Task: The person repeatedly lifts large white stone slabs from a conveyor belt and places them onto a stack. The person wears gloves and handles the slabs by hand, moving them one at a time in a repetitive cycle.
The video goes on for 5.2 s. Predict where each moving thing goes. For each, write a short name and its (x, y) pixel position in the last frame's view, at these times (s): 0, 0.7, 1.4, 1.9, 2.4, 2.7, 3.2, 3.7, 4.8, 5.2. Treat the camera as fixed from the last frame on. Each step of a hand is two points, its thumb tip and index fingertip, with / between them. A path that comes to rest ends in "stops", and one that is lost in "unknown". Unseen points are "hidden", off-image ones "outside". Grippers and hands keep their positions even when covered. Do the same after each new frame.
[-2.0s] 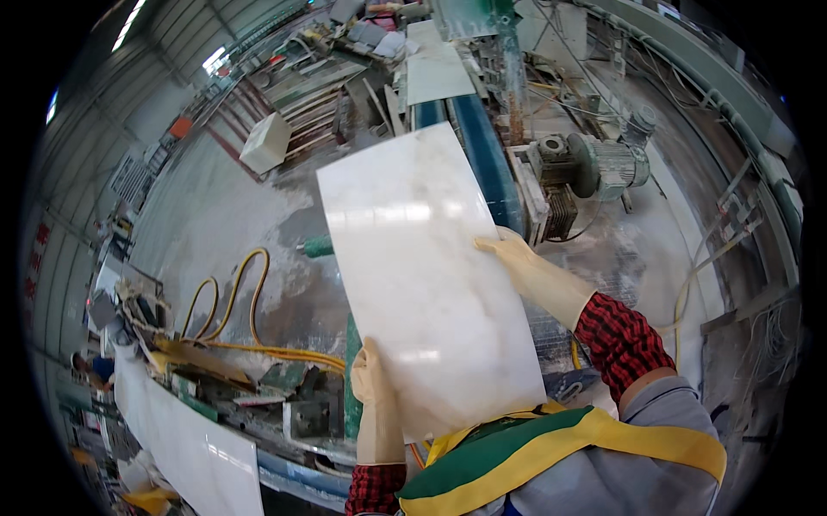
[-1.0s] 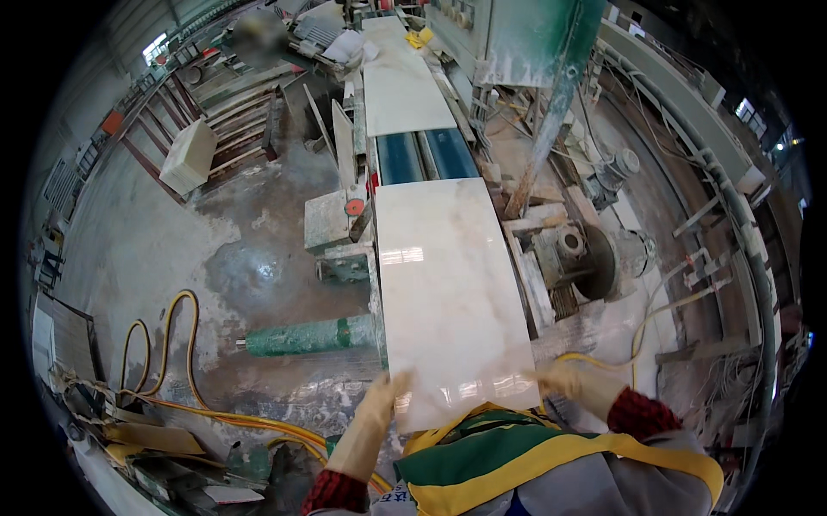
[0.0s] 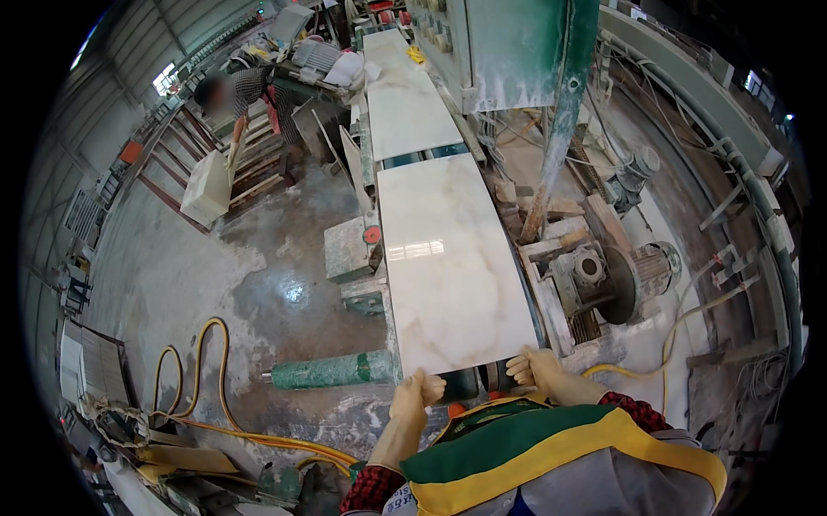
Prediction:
white marble slab: (452, 255) (450, 231) (438, 232) (426, 256) stops
left hand: (420, 369)/(435, 377) (413, 336)/(427, 345) (419, 328)/(433, 336) (390, 377)/(412, 380) outside outside outside outside outside outside
right hand: (524, 345)/(509, 365) (516, 318)/(505, 332) (523, 305)/(507, 320) (519, 313)/(508, 329) (433, 412)/(444, 422) (432, 474)/(444, 475) outside outside outside outside

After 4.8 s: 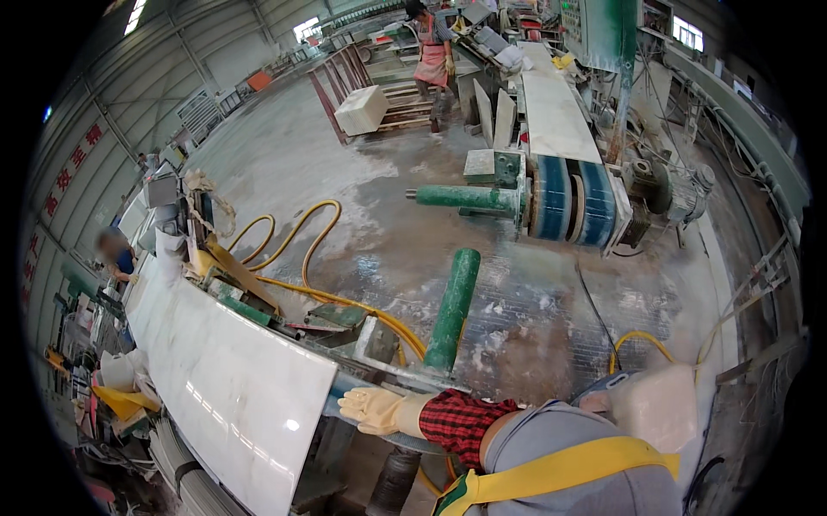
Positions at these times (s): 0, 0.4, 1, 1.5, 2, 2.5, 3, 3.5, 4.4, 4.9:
left hand: (333, 502)/(313, 497) outside outside outside outside outside outside outside outside outside
right hand: (362, 429)/(343, 410) (370, 422)/(352, 405) (375, 420)/(357, 408) (376, 422)/(359, 409) (381, 418)/(364, 408) (378, 420)/(366, 413) (382, 422)/(367, 413) (383, 425)/(366, 414) (388, 423)/(373, 413) (389, 424)/(375, 418)

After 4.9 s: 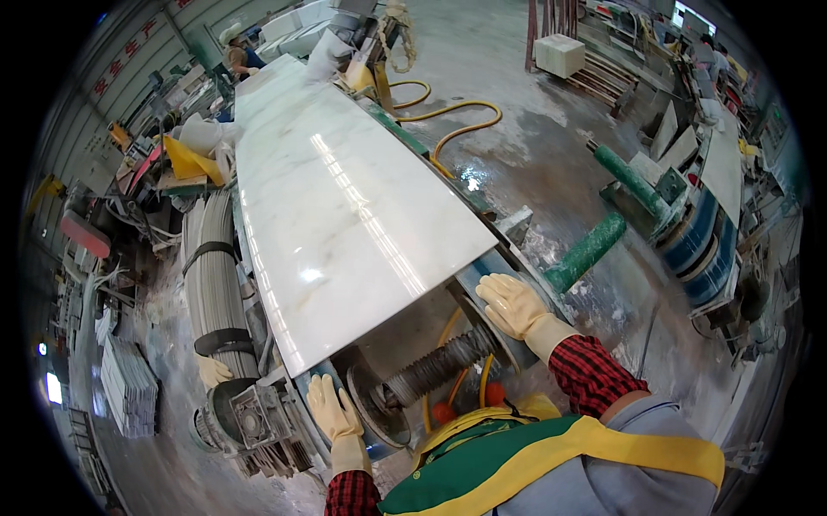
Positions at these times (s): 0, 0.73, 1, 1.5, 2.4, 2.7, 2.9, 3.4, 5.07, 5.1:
white marble slab: (381, 284) (381, 284) (381, 284) (381, 284) (372, 288) (377, 303) (405, 363) (439, 362) (702, 253) (703, 250)
left hand: (340, 393)/(327, 378) (345, 395)/(330, 380) (346, 395)/(331, 381) (348, 396)/(334, 383) (351, 402)/(343, 394) (338, 425)/(337, 414) (369, 390)/(353, 370) (388, 368)/(370, 357) (671, 237)/(661, 245) (670, 235)/(661, 242)
right hand: (490, 308)/(484, 294) (494, 312)/(486, 294) (494, 311)/(486, 295) (499, 311)/(490, 294) (418, 281)/(416, 282) (435, 316)/(434, 316) (477, 375)/(470, 373) (481, 403)/(476, 400) (704, 294)/(707, 289) (704, 294)/(707, 287)

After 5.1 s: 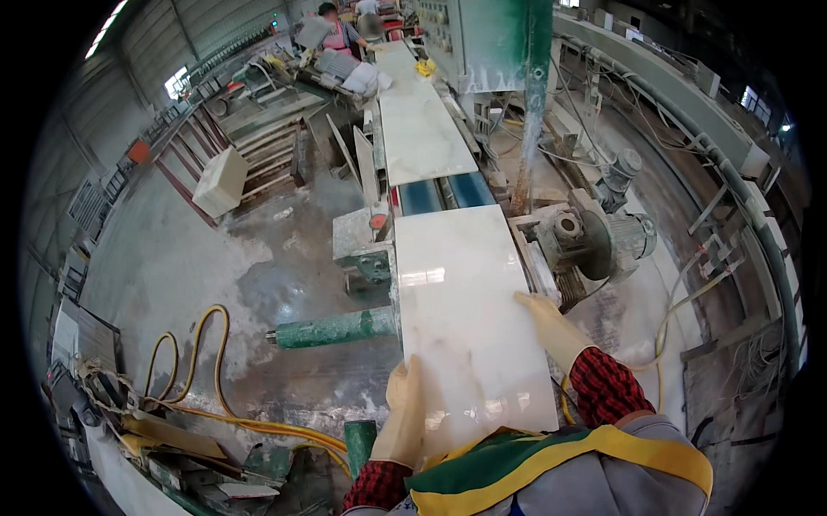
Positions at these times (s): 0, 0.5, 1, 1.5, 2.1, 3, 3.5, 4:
white marble slab: (468, 313) (455, 271) (453, 245) (450, 242) (445, 238) (432, 227) (443, 236) (425, 261)
left hand: (415, 359)/(417, 361) (403, 330)/(415, 338) (409, 337)/(419, 358) (410, 332)/(418, 347) (419, 323)/(417, 338) (404, 477)/(409, 472) (461, 513)/(462, 507) outside
right hand: (519, 314)/(516, 299) (526, 337)/(523, 343) (519, 317)/(523, 329) (518, 311)/(527, 326) (535, 310)/(539, 316) (423, 320)/(408, 297) (479, 301)/(464, 289) (466, 381)/(453, 367)

